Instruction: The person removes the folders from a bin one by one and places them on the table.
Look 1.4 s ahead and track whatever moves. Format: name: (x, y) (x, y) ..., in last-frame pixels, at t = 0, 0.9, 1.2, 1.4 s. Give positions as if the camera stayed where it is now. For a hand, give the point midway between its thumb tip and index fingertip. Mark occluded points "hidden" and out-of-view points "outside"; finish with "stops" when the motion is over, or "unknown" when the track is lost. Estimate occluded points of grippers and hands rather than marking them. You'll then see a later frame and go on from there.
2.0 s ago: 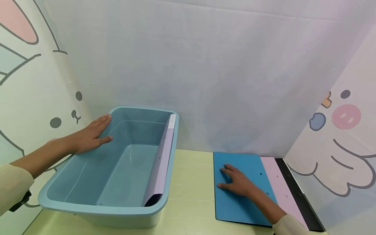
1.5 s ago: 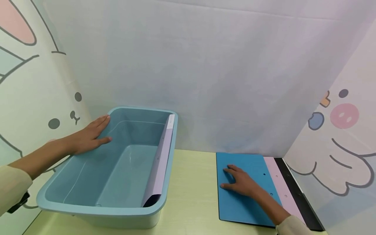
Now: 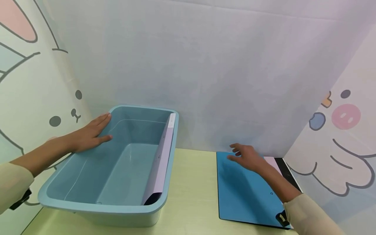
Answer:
right hand: (230, 154) (219, 126) (212, 120) (207, 117)

